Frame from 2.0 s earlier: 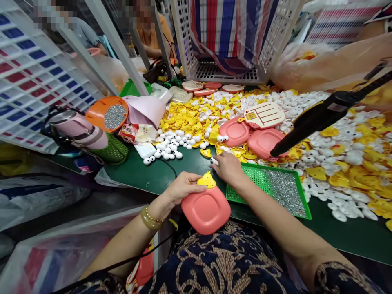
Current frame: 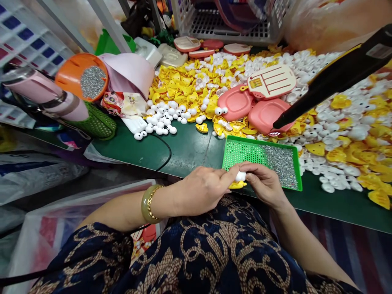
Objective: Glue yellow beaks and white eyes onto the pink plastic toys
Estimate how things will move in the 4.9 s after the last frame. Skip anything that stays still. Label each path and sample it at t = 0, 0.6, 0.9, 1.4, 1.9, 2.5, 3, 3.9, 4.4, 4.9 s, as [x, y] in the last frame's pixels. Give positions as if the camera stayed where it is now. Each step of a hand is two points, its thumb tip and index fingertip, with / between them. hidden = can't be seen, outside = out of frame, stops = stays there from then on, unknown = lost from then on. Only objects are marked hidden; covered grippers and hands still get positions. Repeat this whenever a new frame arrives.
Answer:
pink plastic toy: hidden hidden hidden hidden [225, 185] [225, 172] [239, 179] [239, 178] [240, 182] [239, 182]
black electric screwdriver: [336, 80] [336, 80] [336, 80] [336, 80] [336, 80] [365, 66] [336, 105] [287, 121] [323, 131] [308, 135]
white plastic eyes: [241, 176] [241, 176] [239, 175] [243, 166] [232, 160] [227, 138] [238, 149] stops
yellow plastic beak: [238, 185] [238, 185] [236, 182] [239, 172] [235, 163] [224, 144] [236, 154] stops
left hand: [228, 187]/[246, 164] [224, 185]/[242, 168] [227, 183]/[242, 164] [237, 177]/[240, 167] [230, 168]/[229, 168] [229, 148]/[227, 144] [239, 157]/[239, 155] [239, 156]/[239, 154] [239, 155]/[235, 158] [241, 154]/[234, 158]
right hand: [247, 175]/[238, 173] [244, 174]/[237, 174] [243, 170]/[237, 170] [242, 176]/[243, 156] [228, 163]/[226, 158] [309, 83]/[318, 81] [307, 132]/[283, 119] [272, 137]/[258, 122] [328, 169]/[282, 131] [275, 163]/[253, 132]

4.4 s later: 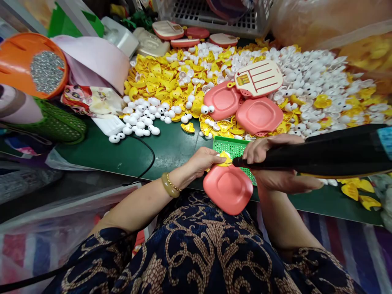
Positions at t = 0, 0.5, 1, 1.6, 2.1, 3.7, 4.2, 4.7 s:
pink plastic toy: [228, 189] [227, 189] [225, 188] [226, 188] [226, 191] [196, 169] hidden hidden
pink plastic toy: [259, 115] [259, 115] [259, 115] [259, 115] [259, 115] [259, 115] [261, 116] [262, 186]
black electric screwdriver: [318, 154] [300, 150] [327, 137] [276, 140] [316, 145] [280, 96] [391, 114] [391, 114]
yellow plastic beak: [225, 160] [223, 159] [223, 160] [224, 161] [224, 164] [185, 137] hidden hidden
left hand: [227, 160]/[223, 163] [228, 159]/[222, 164] [226, 161]/[226, 162] [226, 162]/[227, 160] [226, 166]/[227, 164] [185, 144]/[184, 138] unknown
right hand: [320, 193]/[271, 142] [264, 178]/[240, 139] [306, 164]/[275, 132] [260, 154]/[249, 137] [330, 177]/[283, 130] [282, 121]/[280, 103] [261, 114]/[279, 104] [272, 193]/[275, 183]

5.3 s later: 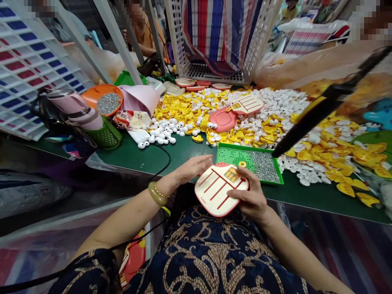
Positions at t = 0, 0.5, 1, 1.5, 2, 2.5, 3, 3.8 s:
pink plastic toy: [221, 189] [216, 193] [219, 189] [205, 177] [209, 180] [216, 177] [212, 169] [214, 170]
pink toy with cream slotted face: [247, 105] [247, 105] [247, 105] [247, 105] [247, 105] [247, 105] [247, 105] [257, 100]
left hand: [213, 160]/[217, 161] [222, 170]/[221, 174] [202, 165]/[219, 160] [199, 151]/[198, 157] [203, 160]/[212, 164] [211, 163]/[219, 167] [209, 154]/[212, 157] [212, 155]/[217, 158]

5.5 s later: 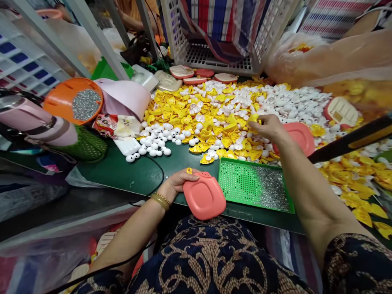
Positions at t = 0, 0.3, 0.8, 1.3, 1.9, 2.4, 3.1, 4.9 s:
pink plastic toy: [204, 195] [204, 196] [206, 195] [230, 219] [228, 222] [211, 207] [185, 178] [188, 181]
yellow plastic beak: hidden hidden hidden [235, 190] [242, 192] [252, 152] hidden hidden
left hand: [198, 179]/[202, 180] [198, 181]/[203, 180] [199, 181]/[206, 176] [233, 212]/[237, 205] [233, 218]/[242, 204] [213, 193]/[219, 186] [177, 161]/[183, 158] [182, 165]/[189, 162]
right hand: [247, 122]/[251, 127] [246, 143]/[247, 141] [240, 137]/[238, 136] [237, 185]/[228, 183] [250, 200]/[236, 185] [257, 144]/[253, 149] [233, 90]/[234, 91] unknown

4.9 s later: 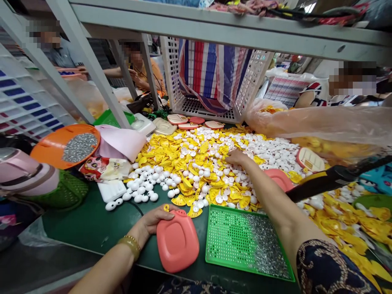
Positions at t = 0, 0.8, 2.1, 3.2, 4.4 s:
pink plastic toy: [178, 240] [179, 242] [229, 290] [245, 293] [230, 277]
yellow plastic beak: hidden hidden [236, 228] [258, 252] [229, 230]
left hand: [173, 218]/[180, 213] [175, 220]/[183, 215] [223, 262]/[229, 250] [250, 267]/[238, 255] [229, 244]/[227, 239]

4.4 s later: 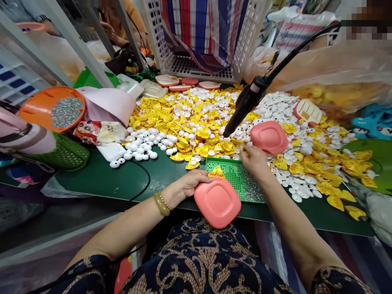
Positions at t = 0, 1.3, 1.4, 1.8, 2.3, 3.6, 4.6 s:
pink plastic toy: [217, 203] [221, 214] [218, 218] [216, 214] [225, 212] [217, 210] [221, 207]
yellow plastic beak: hidden [228, 184] [226, 187] [225, 186] [230, 194] [223, 183] [220, 176]
left hand: [217, 181]/[216, 180] [228, 191]/[229, 195] [226, 192]/[226, 198] [225, 195]/[228, 193] [231, 202]/[234, 198] [228, 192]/[225, 193] [216, 178]/[219, 178]
right hand: [241, 153]/[239, 152] [230, 191]/[227, 175] [229, 193]/[225, 181] [227, 193]/[223, 188] [232, 199]/[226, 187] [225, 193]/[220, 185] [242, 149]/[244, 147]

